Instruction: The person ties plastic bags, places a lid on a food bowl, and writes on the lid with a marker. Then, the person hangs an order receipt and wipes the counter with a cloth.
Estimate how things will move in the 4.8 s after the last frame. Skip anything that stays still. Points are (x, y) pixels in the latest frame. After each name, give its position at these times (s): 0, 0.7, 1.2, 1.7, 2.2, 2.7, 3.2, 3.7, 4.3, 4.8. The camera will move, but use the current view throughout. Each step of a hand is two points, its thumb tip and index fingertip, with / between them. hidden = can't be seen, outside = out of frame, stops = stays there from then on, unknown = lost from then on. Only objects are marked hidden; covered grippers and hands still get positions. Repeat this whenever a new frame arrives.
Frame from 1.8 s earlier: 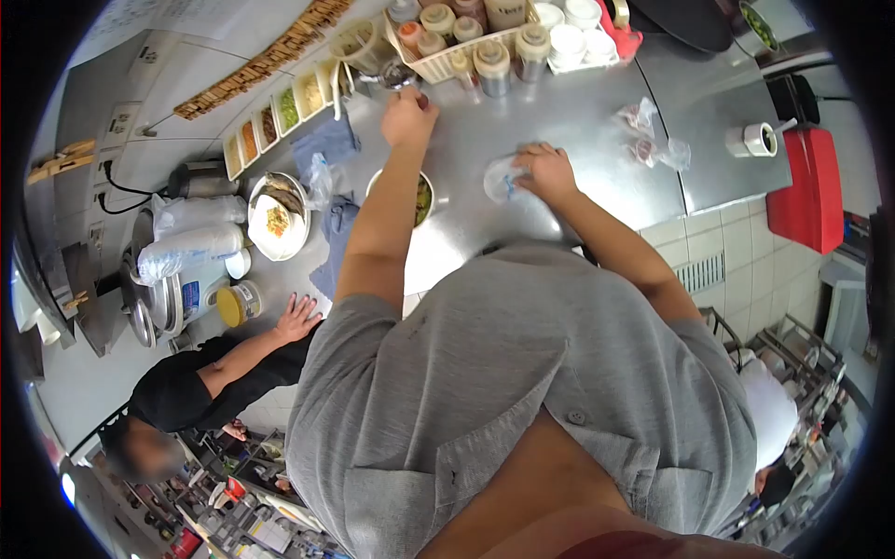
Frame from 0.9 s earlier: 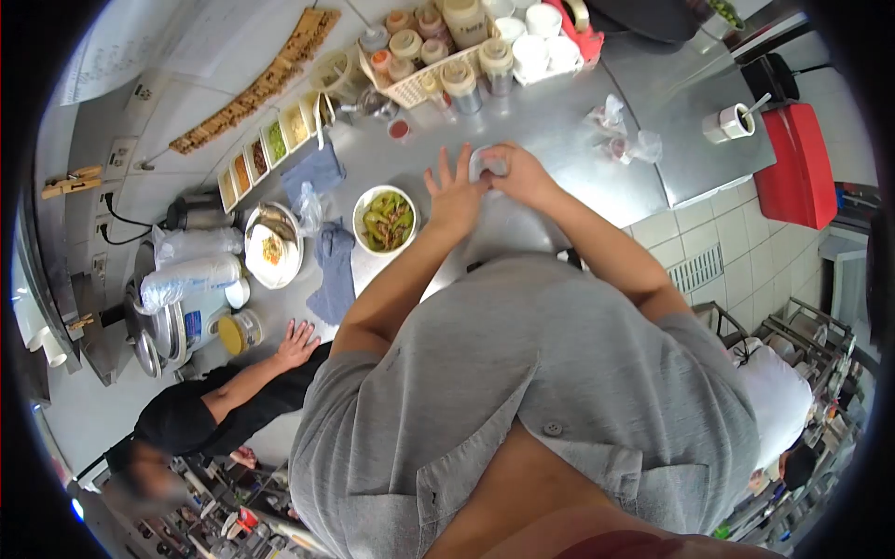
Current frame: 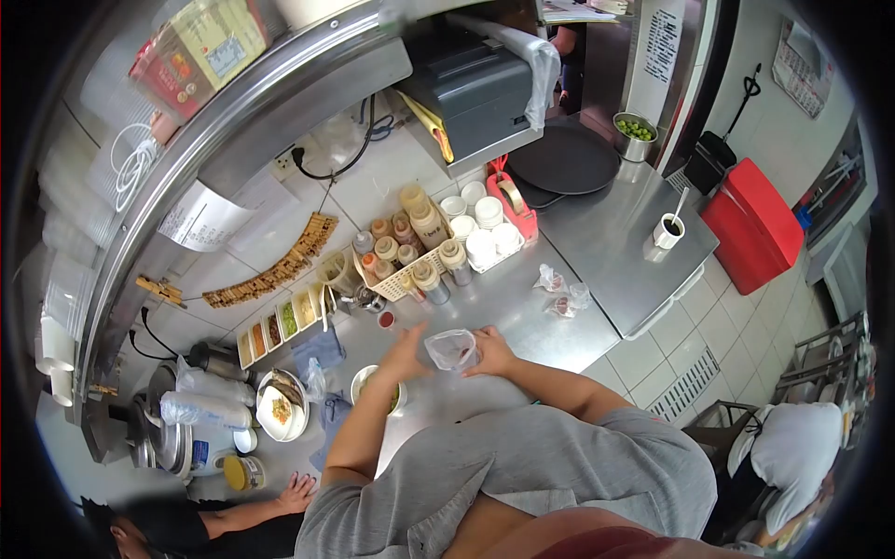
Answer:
small clear plastic bag: (452, 349) (496, 329) (501, 332) (543, 408) (544, 430) (525, 414) (511, 349) (482, 380) (474, 362) (492, 338)
small cup of red sauce: (466, 358) (510, 354) hidden hidden hidden (544, 430) (510, 352) (486, 390) (475, 370) (496, 349)
left hand: (428, 368)/(425, 329) (487, 309)/(482, 308) (574, 354)/(577, 333) (573, 424)/(556, 398) (555, 448)/(552, 428) (533, 432)/(531, 428) (526, 373)/(517, 377) (475, 368)/(474, 370) (469, 361)/(466, 359) (485, 333)/(473, 335)
right hand: (464, 372)/(463, 340) (502, 369)/(496, 357) (535, 361)/(532, 350) (536, 423)/(532, 412) (535, 444)/(526, 433) (547, 428)/(545, 424) (519, 348)/(519, 348) (489, 380)/(489, 373) (477, 359)/(472, 354) (496, 320)/(493, 322)

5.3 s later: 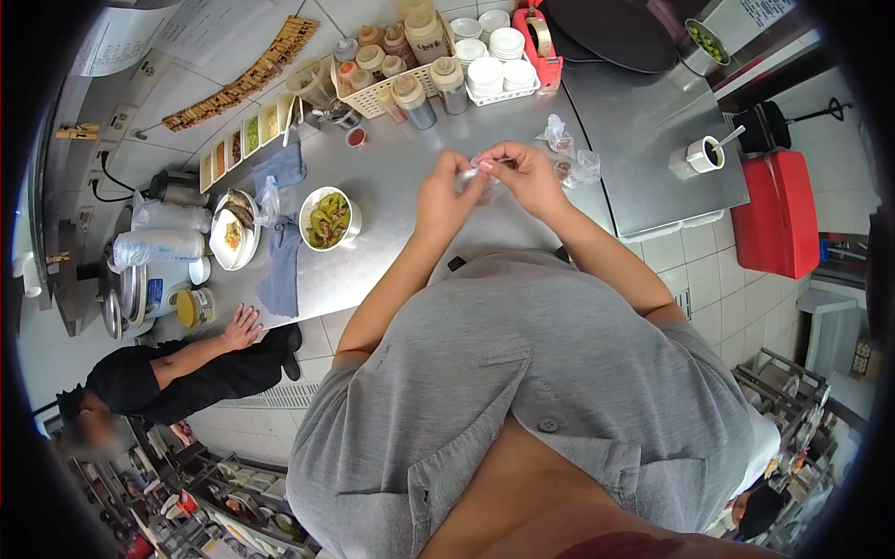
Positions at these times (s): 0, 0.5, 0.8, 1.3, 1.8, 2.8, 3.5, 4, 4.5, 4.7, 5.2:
small clear plastic bag: (480, 179) (498, 168) (505, 150) (503, 153) (521, 162) (537, 154) (542, 148) stops
small cup of red sauce: (484, 193) hidden hidden hidden (515, 171) hidden (539, 156) stops
small clear plastic bag: hidden hidden hidden hidden hidden (124, 248) (117, 250) (309, 147) (375, 150) (399, 168) (453, 134)
left hand: (479, 181)/(469, 172) (492, 160)/(504, 146) (515, 163)/(522, 154) (520, 151)/(529, 143) (476, 186)/(462, 163) (121, 242)/(109, 242) (74, 266)/(76, 259) (262, 168)/(241, 143) (375, 181)/(361, 163) (383, 150)/(373, 132) (418, 151)/(419, 121)
right hand: (484, 164)/(481, 163) (492, 158)/(492, 153) (508, 146)/(506, 141) (499, 154)/(501, 154) (522, 130)/(524, 122) (495, 120)/(515, 103) (297, 173)/(300, 143) (323, 146)/(329, 132) (401, 180)/(405, 172) (382, 212)/(396, 208) (489, 126)/(480, 104)

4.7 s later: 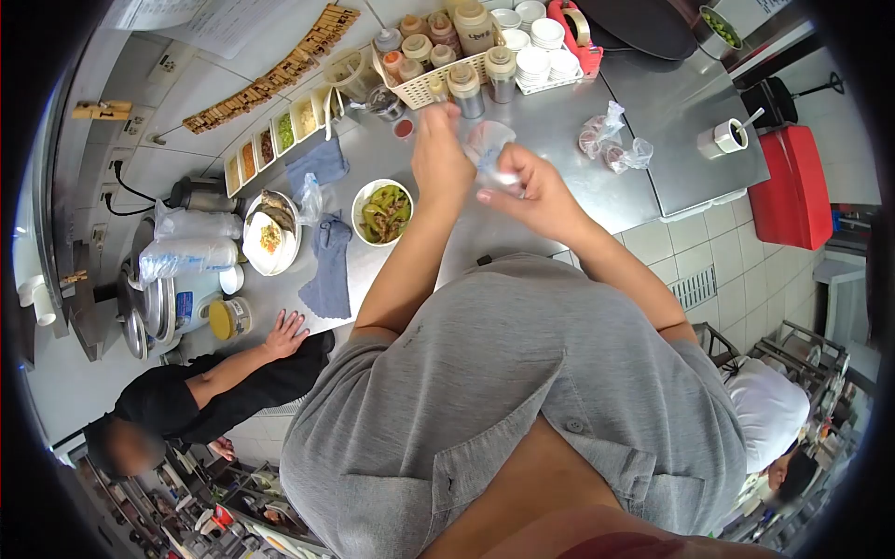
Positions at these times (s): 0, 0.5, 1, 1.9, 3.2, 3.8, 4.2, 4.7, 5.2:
small clear plastic bag: (491, 154) (545, 121) (525, 131) (529, 160) (530, 149) (547, 121) (583, 159) (604, 150) (565, 96)
small cup of red sauce: (403, 129) (403, 129) (403, 129) (528, 164) hidden (565, 175) (565, 155) (565, 127) (563, 96)
left hand: (462, 137)/(452, 119) (513, 137)/(514, 108) (500, 137)/(494, 125) (537, 179)/(530, 169) (506, 164)/(502, 128) (533, 79)/(523, 63) (570, 188)/(561, 169) (580, 165)/(582, 148) (581, 135)/(578, 129)
right hand: (486, 198)/(501, 193) (575, 115)/(566, 94) (551, 130)/(540, 124) (534, 179)/(531, 159) (535, 174)/(536, 146) (551, 167)/(545, 172) (591, 157)/(591, 146) (592, 156)/(593, 135) (581, 101)/(580, 103)

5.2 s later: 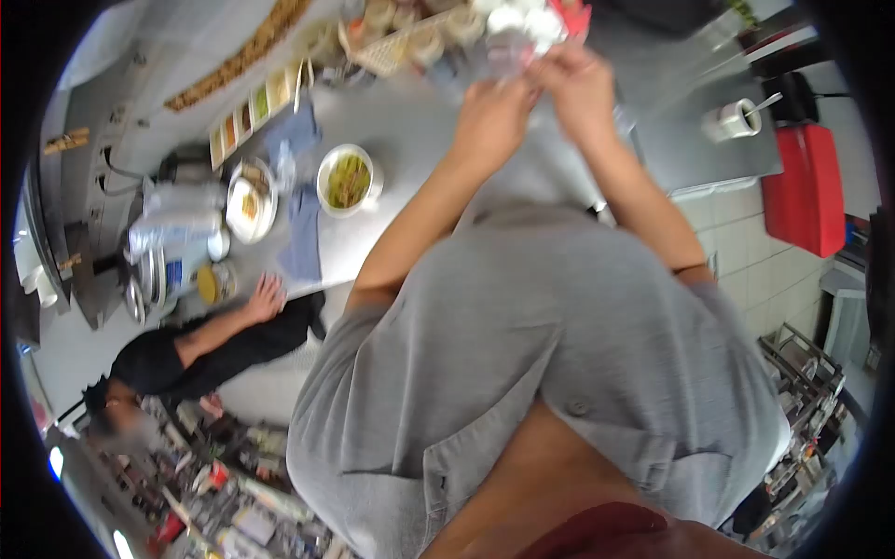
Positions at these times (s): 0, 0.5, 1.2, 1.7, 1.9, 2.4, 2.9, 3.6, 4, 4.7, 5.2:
small clear plastic bag: (509, 56) (516, 100) (516, 144) (541, 128) (534, 125) (549, 103) (540, 122) (526, 133) (534, 119) stops
small cup of red sauce: (506, 56) (520, 113) (528, 162) (550, 145) (540, 140) (552, 123) (542, 132) (541, 146) (537, 139) (532, 130) (532, 130)
left hand: (531, 100)/(530, 92) (499, 97)/(503, 100) (520, 139)/(531, 120) (513, 108)/(530, 102) (510, 112)/(523, 99) (544, 101)/(540, 90) (531, 104)/(540, 91) (503, 80)/(499, 75) (533, 125)/(533, 107) (345, 429)/(370, 457) (374, 474)/(374, 490)
right hand: (523, 60)/(523, 62) (522, 107)/(525, 101) (520, 139)/(519, 123) (545, 119)/(543, 108) (538, 119)/(536, 108) (548, 84)/(554, 77) (547, 103)/(552, 94) (533, 144)/(540, 132) (561, 156)/(561, 134) (423, 525)/(412, 498) (401, 528)/(405, 515)

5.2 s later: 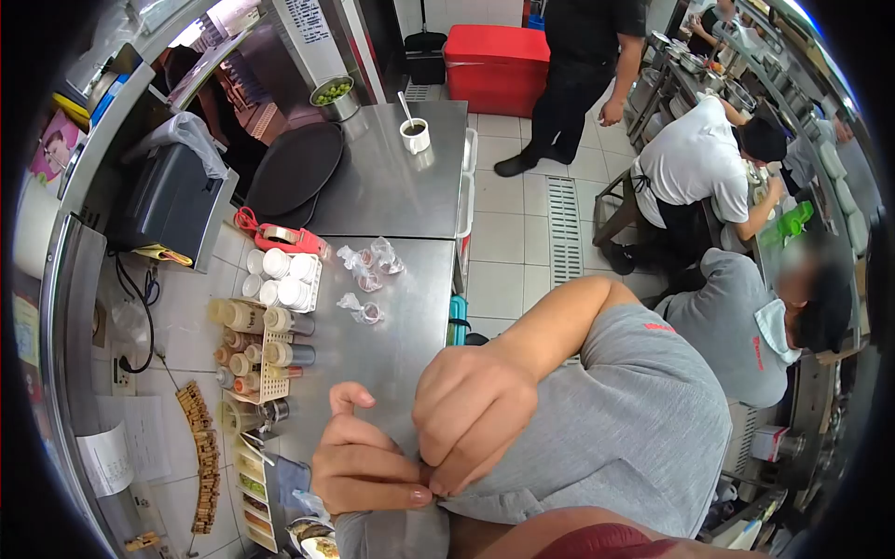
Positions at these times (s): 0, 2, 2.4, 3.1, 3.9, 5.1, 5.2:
black marker: hidden hidden hidden hidden (388, 421) (347, 337) (347, 337)
left hand: (428, 493)/(428, 494) (284, 487)/(279, 457) (307, 540)/(309, 528) outside/(325, 556) (364, 472)/(358, 465) unknown
right hand: (457, 492)/(448, 483) (452, 309)/(456, 301) unknown

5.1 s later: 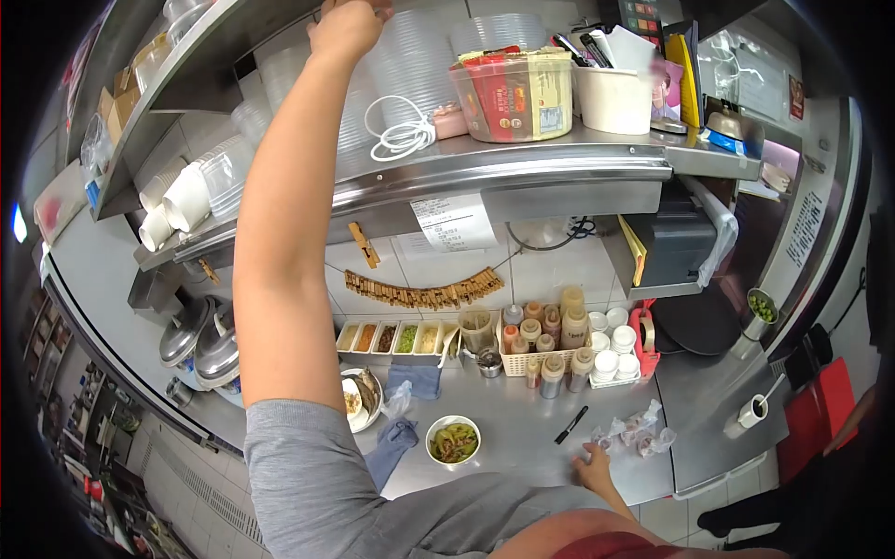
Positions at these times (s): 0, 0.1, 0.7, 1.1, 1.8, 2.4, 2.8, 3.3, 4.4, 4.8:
clear round plastic lid: (385, 21) (394, 20) (257, 139) (420, 419) (457, 437) (489, 443) stops
strip of clear tape: hidden hidden hidden hidden hidden hidden hidden (657, 366) (579, 391) (484, 424)
left hand: (385, 14)/(378, 5) (390, 17)/(384, 9) (255, 200)/(268, 178) (417, 433)/(414, 430) (476, 456)/(471, 422) (526, 444)/(519, 416) (664, 351)/(659, 354) (643, 324)/(667, 351) (526, 440)/(513, 433) (445, 438)/(438, 445)
right hand: (572, 461)/(585, 448) (577, 461)/(588, 450) (562, 450)/(567, 443) (509, 450)/(508, 447) (472, 443)/(479, 437) (556, 436)/(557, 430) (663, 372)/(660, 368) (657, 366)/(649, 365) (604, 359)/(599, 359) (521, 404)/(527, 406)

